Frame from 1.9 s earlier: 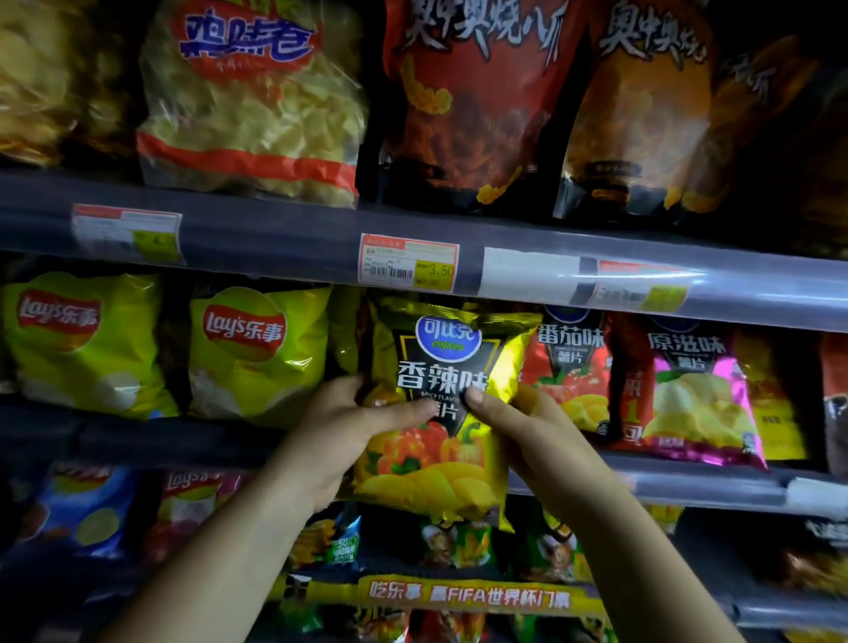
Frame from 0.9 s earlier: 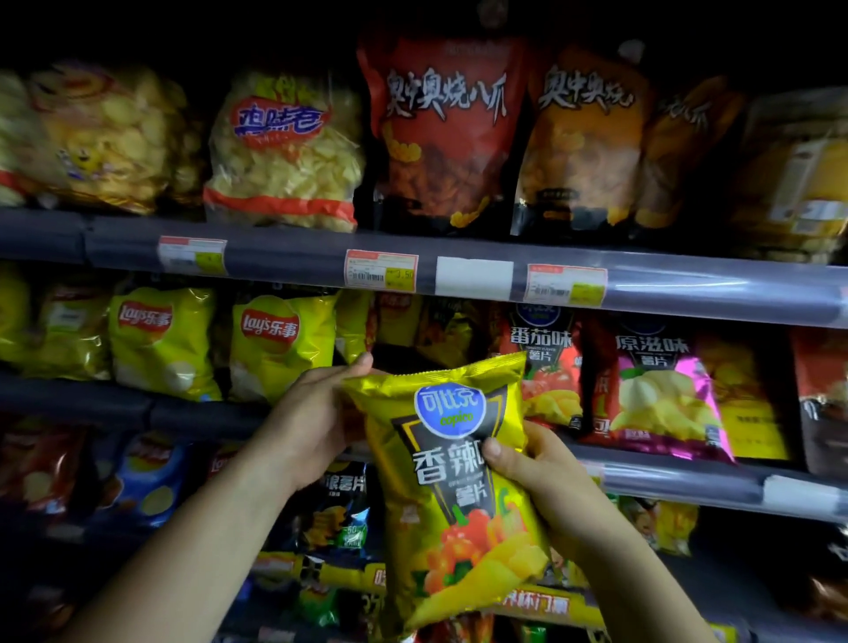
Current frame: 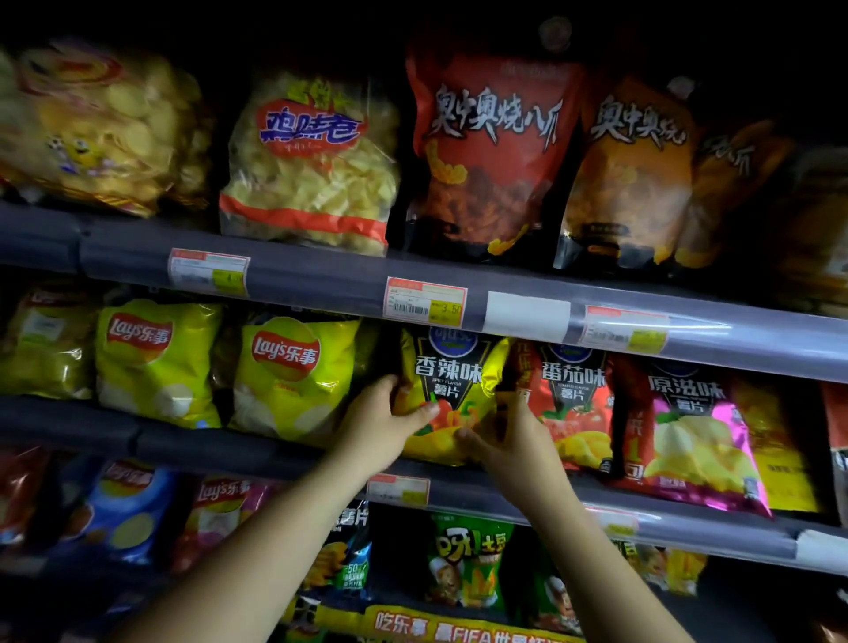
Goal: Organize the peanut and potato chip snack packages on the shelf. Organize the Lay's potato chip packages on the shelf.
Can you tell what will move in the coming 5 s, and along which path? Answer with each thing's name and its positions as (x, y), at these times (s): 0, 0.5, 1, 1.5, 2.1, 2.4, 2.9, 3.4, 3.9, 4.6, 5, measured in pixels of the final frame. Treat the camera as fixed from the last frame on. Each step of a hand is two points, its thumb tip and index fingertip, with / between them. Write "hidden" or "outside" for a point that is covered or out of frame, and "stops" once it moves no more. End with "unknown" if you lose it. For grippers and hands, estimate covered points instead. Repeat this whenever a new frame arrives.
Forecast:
yellow Lay's bag with black top: (293, 374) (293, 374) (299, 374) (263, 444) (169, 510) (170, 538) (230, 459) (304, 373) (307, 374) stops
yellow Lay's bag with black top: (156, 361) (156, 361) (156, 361) (156, 361) (156, 361) (156, 361) (156, 361) (156, 361) (156, 361) (131, 366) (80, 421)
left hand: (441, 403)/(416, 382) (385, 410)/(378, 378) (272, 383)/(252, 367) (211, 442)/(240, 423) (142, 407)/(169, 390) (131, 398)/(146, 401) (154, 396)/(176, 404) (261, 372)/(245, 345) (250, 400)/(243, 357) (79, 350)/(101, 353) outside/(70, 407)
right hand: (458, 428)/(488, 411) (474, 400)/(486, 380) (293, 375)/(332, 376) (278, 421)/(297, 421) (174, 490)/(214, 471) (166, 499)/(224, 484) (239, 419)/(265, 426) (299, 403)/(338, 387) (321, 391)/(358, 380) (113, 358)/(141, 375) (69, 425)/(108, 412)

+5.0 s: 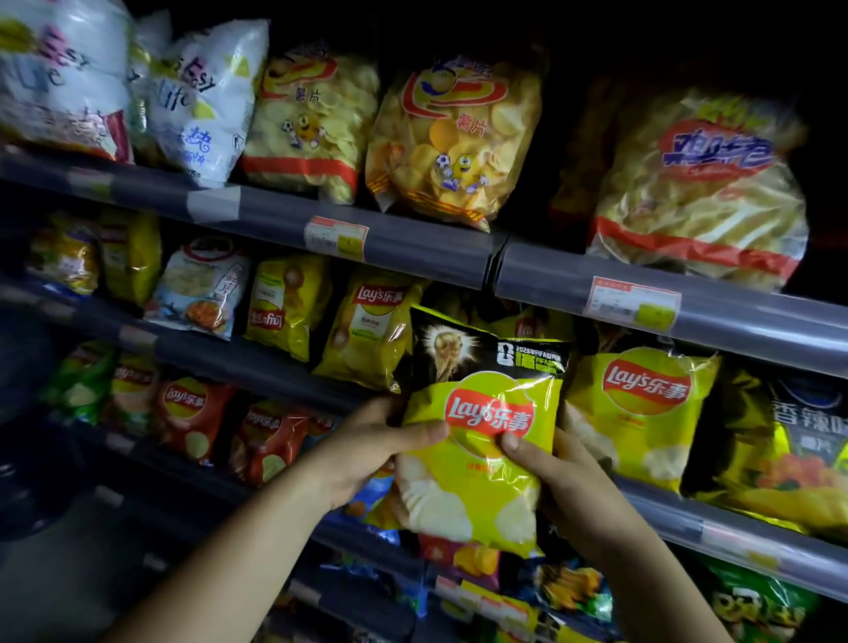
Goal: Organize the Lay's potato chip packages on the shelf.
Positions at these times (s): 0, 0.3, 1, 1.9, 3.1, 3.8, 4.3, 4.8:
yellow Lay's bag with black top: (474, 431) (489, 464) (485, 465) (484, 364) stops
slim yellow Lay's bag: (370, 330) (370, 330) (370, 330) (370, 330) (344, 335) (292, 394) (358, 347) (380, 333)
left hand: (456, 438)/(452, 413) (471, 465)/(462, 436) (430, 339)/(450, 353) (457, 366)/(441, 365) (309, 331)/(327, 325) (263, 290)/(275, 296) (313, 307)/(327, 315) (352, 338)/(352, 327)
right hand: (496, 440)/(485, 423) (512, 473)/(505, 446) (510, 447)/(504, 432) (481, 391)/(517, 396) (324, 325)/(350, 338) (280, 389)/(301, 383) (338, 339)/(369, 334) (371, 343)/(412, 334)

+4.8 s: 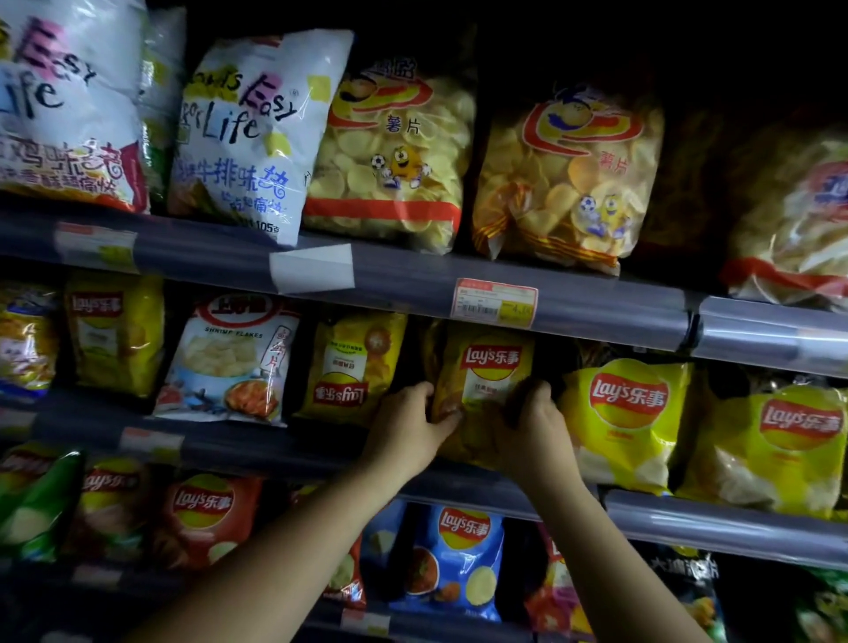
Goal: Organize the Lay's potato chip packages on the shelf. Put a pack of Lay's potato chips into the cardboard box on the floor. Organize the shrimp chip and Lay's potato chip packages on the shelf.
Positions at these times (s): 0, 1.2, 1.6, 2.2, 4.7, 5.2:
slim yellow Lay's bag: (352, 366) (343, 466) (375, 459) (247, 575) outside outside
left hand: (463, 408)/(449, 392) (300, 407)/(308, 405) (324, 419)/(342, 414) (192, 571)/(171, 536) outside outside
right hand: (486, 410)/(521, 391) (346, 464)/(350, 452) (361, 511)/(400, 444) (259, 611)/(256, 584) outside outside

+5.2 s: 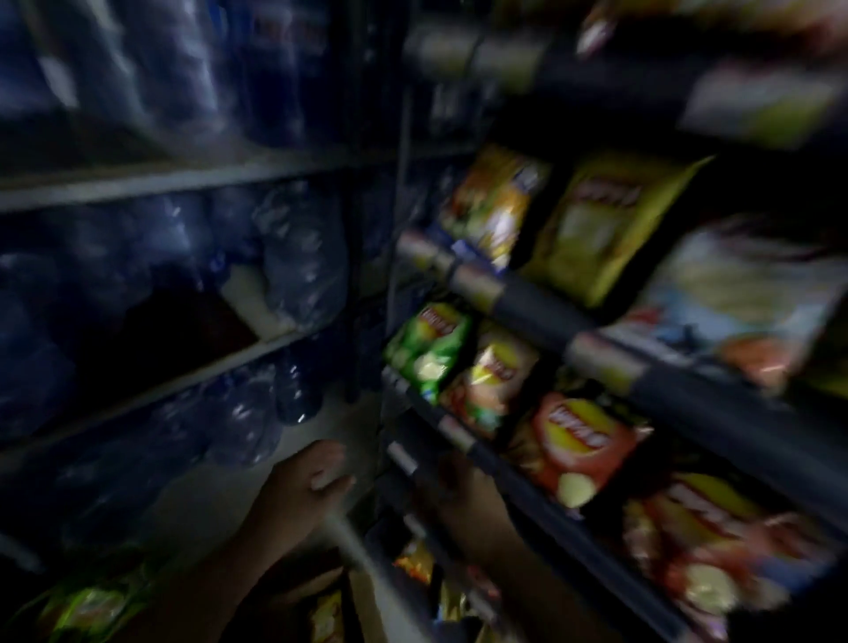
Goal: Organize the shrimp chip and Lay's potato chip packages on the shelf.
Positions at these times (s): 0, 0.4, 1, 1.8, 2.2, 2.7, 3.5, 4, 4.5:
white Oishi shrimp flakes bag: (735, 302) (735, 302) (756, 301) (829, 363) (834, 388) outside (823, 383) (786, 310) (804, 312)
left hand: (349, 485)/(350, 456) (654, 479)/(669, 437) (767, 345)/(735, 299) (823, 336)/(791, 327) (831, 274)/(812, 279) (826, 260)/(831, 282) (733, 206)/(761, 227) (762, 338)/(721, 305) (676, 292)/(670, 274)
right hand: (422, 480)/(423, 464) outside outside outside outside outside outside (794, 347)/outside outside

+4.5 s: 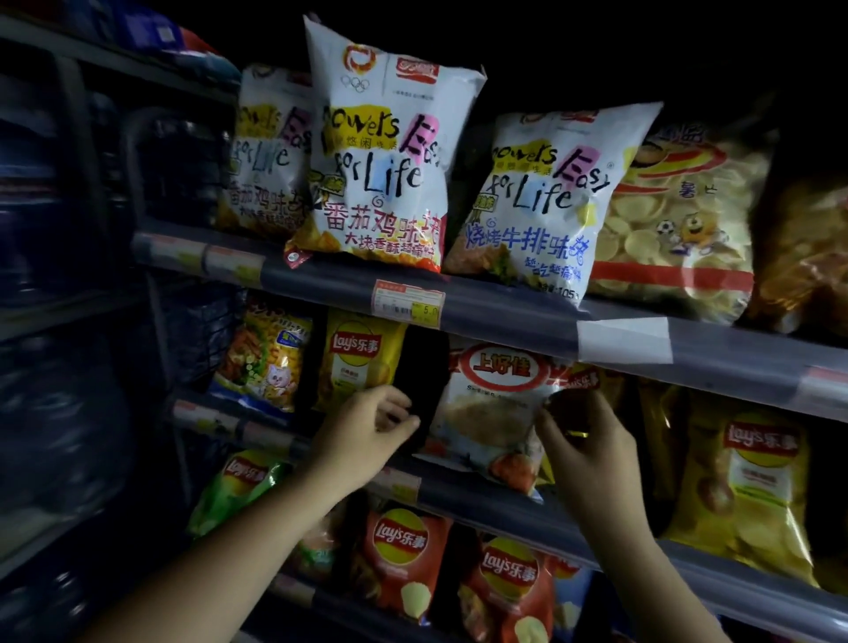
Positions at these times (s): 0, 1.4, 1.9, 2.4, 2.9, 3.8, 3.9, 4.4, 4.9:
slim yellow Lay's bag: (359, 358) (336, 412) (352, 424) (354, 391) (366, 375) (341, 362) stops
yellow and blue Mimi snack bag: (265, 358) (265, 358) (265, 358) (265, 358) (265, 358) (252, 358) (251, 359) (254, 391) (257, 385)
left hand: (416, 420)/(411, 403) (314, 343)/(331, 340) (335, 328)/(342, 335) (321, 310)/(338, 320) (357, 373)/(355, 364) (228, 341)/(231, 340) (215, 345)/(232, 341) (180, 323)/(223, 339) (189, 306)/(220, 336)
right hand: (533, 412)/(544, 403) (358, 408)/(361, 402) (366, 416)/(367, 409) (367, 384)/(388, 371) (378, 387)/(411, 370) (228, 333)/(276, 346) (222, 338)/(273, 345) (233, 381)/(255, 378) (230, 375)/(265, 370)

